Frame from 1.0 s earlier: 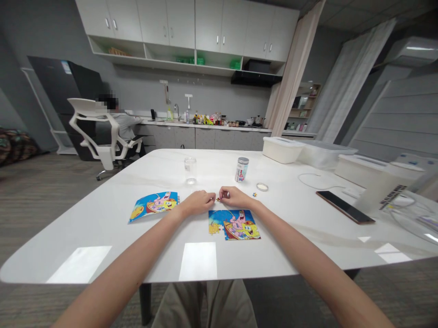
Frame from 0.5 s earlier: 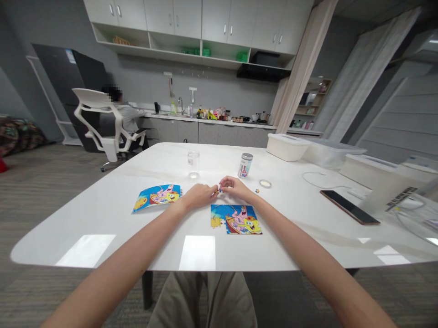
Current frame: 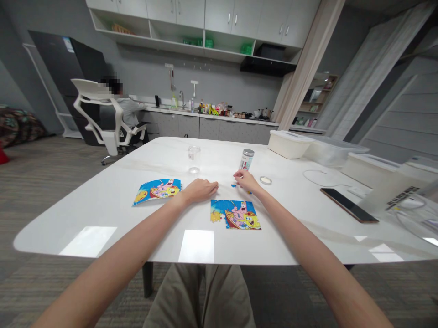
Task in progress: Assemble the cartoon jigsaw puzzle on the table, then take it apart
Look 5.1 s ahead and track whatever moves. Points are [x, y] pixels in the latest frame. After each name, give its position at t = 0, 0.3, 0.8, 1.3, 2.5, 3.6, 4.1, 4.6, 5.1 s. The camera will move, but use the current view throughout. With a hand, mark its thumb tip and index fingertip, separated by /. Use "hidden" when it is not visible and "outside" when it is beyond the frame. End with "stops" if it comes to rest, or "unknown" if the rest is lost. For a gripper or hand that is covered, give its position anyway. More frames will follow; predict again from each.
small blue puzzle piece: [233, 185] [231, 187] [223, 191] hidden [223, 189] hidden hidden hidden [224, 188]
right hand: [235, 179]/[234, 177] [230, 183]/[228, 180] [233, 190]/[223, 185] [230, 190]/[222, 185] [226, 191]/[221, 185] [219, 188]/[219, 189] [221, 188]/[220, 190] [218, 188]/[218, 189] [219, 184]/[218, 186]

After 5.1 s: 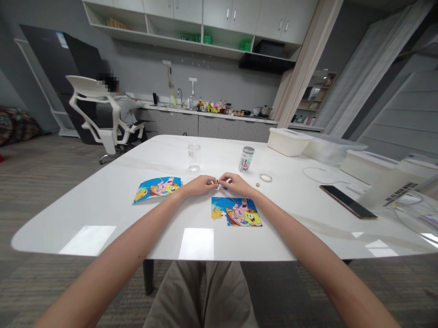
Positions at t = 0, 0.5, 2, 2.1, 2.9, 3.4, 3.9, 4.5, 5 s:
right hand: [220, 183]/[218, 185] [219, 183]/[219, 185] [220, 180]/[220, 179] [220, 181]/[219, 179] [219, 183]/[224, 183] [221, 177]/[221, 180] [221, 180]/[222, 178] [222, 180]/[222, 174] [221, 179]/[222, 173]

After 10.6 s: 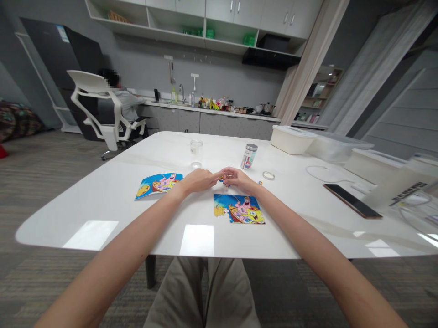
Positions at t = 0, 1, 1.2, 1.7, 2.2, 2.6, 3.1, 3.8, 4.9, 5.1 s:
left hand: [215, 180]/[223, 171] [218, 181]/[221, 173] [216, 180]/[223, 173] [218, 182]/[222, 174] [213, 179]/[218, 175] [215, 186]/[218, 184] stops
right hand: [223, 184]/[221, 173] [224, 182]/[221, 175] [224, 182]/[221, 175] [224, 182]/[221, 175] [224, 181]/[221, 174] [223, 184]/[221, 182] [223, 185]/[219, 181] [222, 185]/[220, 182] [221, 184]/[219, 183] [222, 181]/[219, 177]

